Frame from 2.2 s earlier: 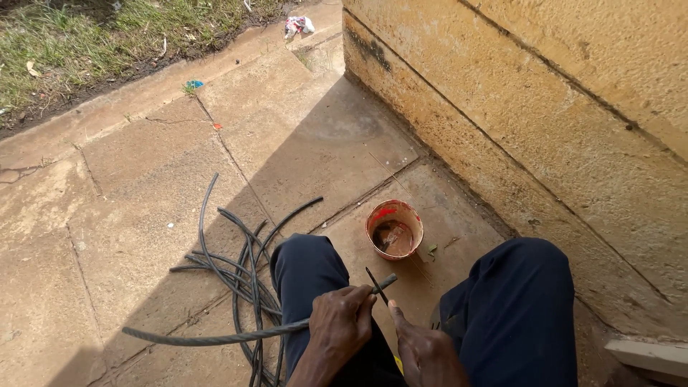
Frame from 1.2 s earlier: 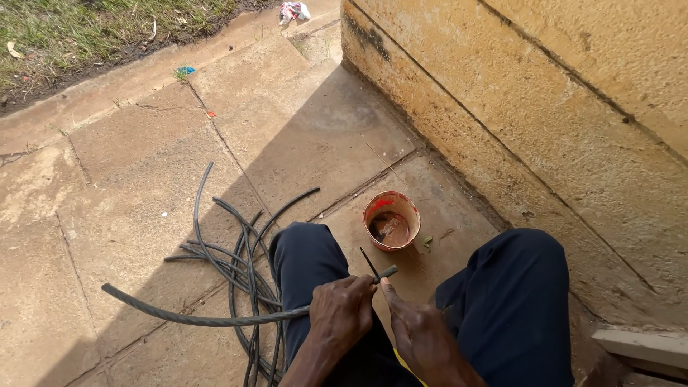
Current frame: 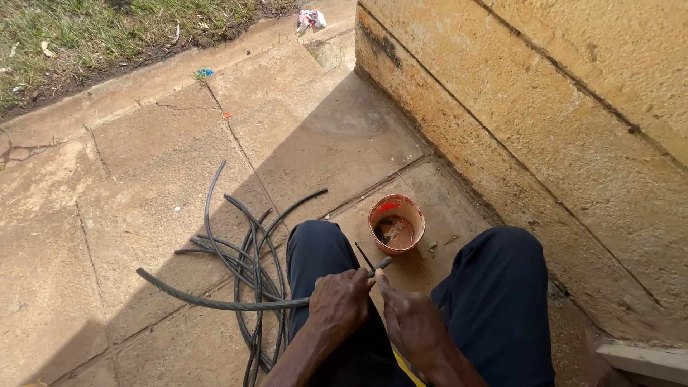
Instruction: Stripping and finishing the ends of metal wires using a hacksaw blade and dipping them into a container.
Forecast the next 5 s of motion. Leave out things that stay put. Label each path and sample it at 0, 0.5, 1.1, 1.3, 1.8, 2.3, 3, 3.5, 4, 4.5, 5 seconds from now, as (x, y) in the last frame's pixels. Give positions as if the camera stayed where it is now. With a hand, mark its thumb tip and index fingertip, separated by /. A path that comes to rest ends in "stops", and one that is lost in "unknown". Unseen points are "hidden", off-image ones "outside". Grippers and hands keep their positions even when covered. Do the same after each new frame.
thick black insulated cable: (263, 306) (296, 305) (299, 309) (299, 308) (297, 310) (298, 312) (288, 309) (291, 307) (284, 304) stops
hacksaw blade: (374, 271) (387, 272) (417, 282) (393, 269) (396, 280) (398, 290) (398, 289) (388, 270) (386, 271) (398, 286) (382, 262)
left hand: (372, 280)/(360, 289) (380, 277)/(374, 294) (380, 274)/(373, 293) (379, 276)/(375, 291) (383, 280)/(376, 295) (383, 277)/(376, 297) (385, 279)/(371, 298) (386, 282)/(375, 295) (384, 284)/(372, 299) (380, 277)/(368, 291) (384, 286)/(373, 296)
right hand: (388, 305)/(379, 271) (399, 310)/(391, 275) (429, 322)/(425, 290) (408, 309)/(397, 272) (411, 322)/(402, 283) (410, 334)/(406, 294) (410, 333)/(404, 293) (402, 306)/(394, 272) (398, 307)/(388, 270) (409, 325)/(403, 289) (391, 293)/(383, 261)

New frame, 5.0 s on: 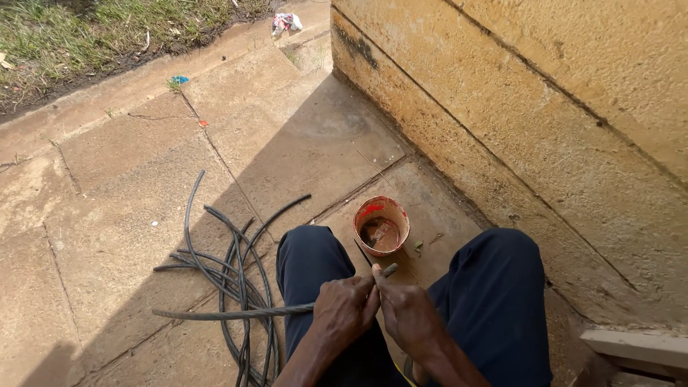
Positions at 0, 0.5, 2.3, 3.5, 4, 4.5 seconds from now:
thick black insulated cable: (274, 312) (277, 316) (281, 330) (284, 324) (286, 319) (274, 323)
hacksaw blade: (372, 266) (388, 291) (462, 295) (396, 272) (383, 274) (379, 269)
left hand: (375, 290)/(365, 300) (373, 281)/(365, 297) (362, 268)/(364, 265) (368, 275)/(369, 268) stops
right hand: (383, 296)/(373, 265) (402, 334)/(393, 295) (458, 304)/(464, 271) (403, 286)/(397, 274) (391, 289)/(397, 298) (384, 280)/(391, 286)

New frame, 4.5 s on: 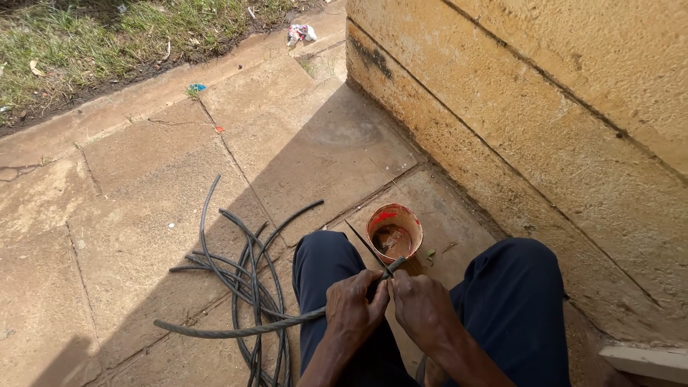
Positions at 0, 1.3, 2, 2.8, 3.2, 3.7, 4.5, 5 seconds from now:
thick black insulated cable: (285, 324) (278, 333) (299, 318) (311, 332) (373, 299) (338, 269) (327, 202) (304, 192)
hacksaw blade: (389, 273) (386, 268) (456, 272) (414, 287) (428, 290) (380, 342) (389, 322) (396, 320)
left hand: (384, 283)/(380, 278) (383, 282)/(379, 272) (358, 274)/(359, 261) (396, 307)/(404, 300) (371, 303)/(370, 314) (353, 292)/(367, 294) (336, 267)/(361, 257) (324, 259)/(348, 249)
right hand: (395, 284)/(401, 291) (391, 279)/(401, 287) (444, 282)/(444, 280) (413, 300)/(402, 323) (423, 304)/(405, 327) (396, 351)/(395, 352) (394, 336)/(383, 353) (379, 342)/(389, 316)

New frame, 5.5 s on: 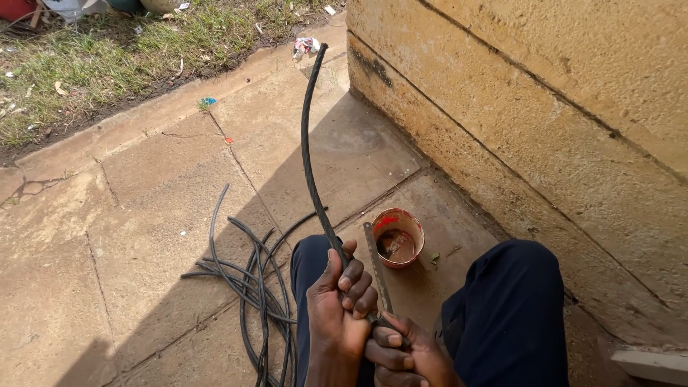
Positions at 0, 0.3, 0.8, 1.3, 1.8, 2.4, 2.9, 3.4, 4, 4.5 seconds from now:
thick black insulated cable: (314, 196) (320, 194) (321, 204) (350, 218) (338, 178) (222, 143) (289, 206) (274, 271) (274, 334) (253, 336)
hacksaw blade: (387, 306) (410, 305) (389, 297) (417, 292) (421, 285) (444, 258) (418, 269) (429, 268) (423, 332) (420, 293)
left hand: (328, 252)/(350, 242) (333, 246)/(355, 236) (334, 245)/(354, 238) (355, 235)/(372, 230) (358, 227)/(375, 220) (254, 194)/(270, 188) (318, 242)/(334, 236) (359, 293)/(362, 286) (361, 261)/(358, 254) (380, 268)/(377, 267)
right hand: (393, 315)/(402, 337) (397, 314)/(383, 327) (392, 305)/(400, 331) (404, 298)/(403, 326) (411, 295)/(411, 324) (427, 251)/(416, 274) (400, 260)/(385, 272) (396, 281)/(393, 287) (417, 319)/(402, 312) (424, 306)/(424, 271)

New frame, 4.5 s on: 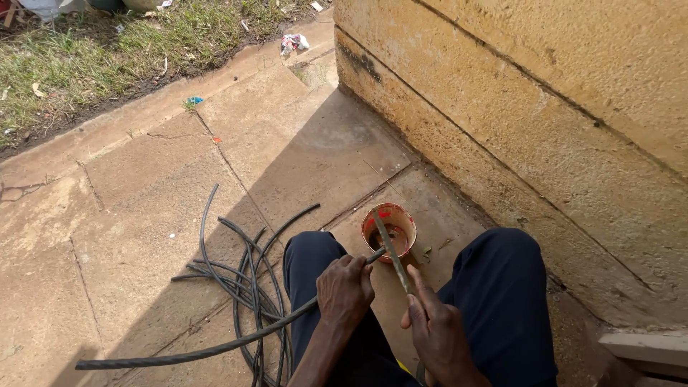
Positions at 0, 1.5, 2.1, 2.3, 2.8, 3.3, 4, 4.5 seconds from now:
thick black insulated cable: (242, 341) (256, 322) (251, 325) (252, 317) (247, 323) (251, 316) (264, 292) (251, 294)
hacksaw blade: (407, 288) (378, 279) (372, 269) (384, 280) (371, 263) (377, 270) (376, 241) (382, 252)
left hand: (367, 265)/(365, 264) (365, 272)/(364, 272) (364, 269)/(364, 271) (368, 273)/(367, 274) (368, 271)/(367, 274) (369, 276)/(369, 271) (376, 253)/(370, 256) (378, 252)/(373, 251)
right hand: (412, 301)/(410, 267) (392, 307)/(382, 273) (390, 304)/(379, 271) (401, 313)/(389, 280) (390, 296)/(379, 265) (392, 303)/(382, 268) (391, 273)/(380, 250) (396, 276)/(382, 253)

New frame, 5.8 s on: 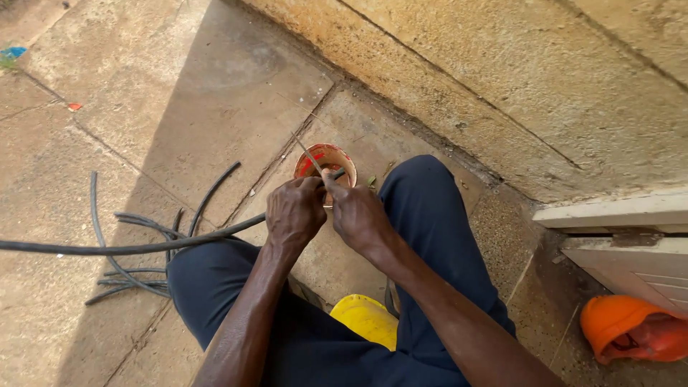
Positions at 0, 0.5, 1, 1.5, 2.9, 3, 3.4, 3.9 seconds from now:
thick black insulated cable: (172, 245) (182, 245) (176, 242) (187, 242) (238, 220) (226, 222) (224, 232) (216, 235)
hacksaw blade: (321, 173) (334, 198) (321, 171) (332, 195) (316, 156) (315, 155) (307, 156) (317, 171)
left hand: (321, 186)/(321, 183) (319, 188)/(317, 185) (319, 186)/(318, 184) (319, 184)/(318, 182) (319, 171)/(307, 164) (318, 171)/(308, 169) (312, 178)/(303, 180) (313, 183)/(309, 185)
right hand: (341, 199)/(324, 175) (340, 225)/(339, 225) (339, 208)/(324, 181) (348, 222)/(331, 196) (344, 183)/(322, 163) (344, 181)/(322, 161) (333, 180)/(316, 166) (341, 194)/(321, 179)

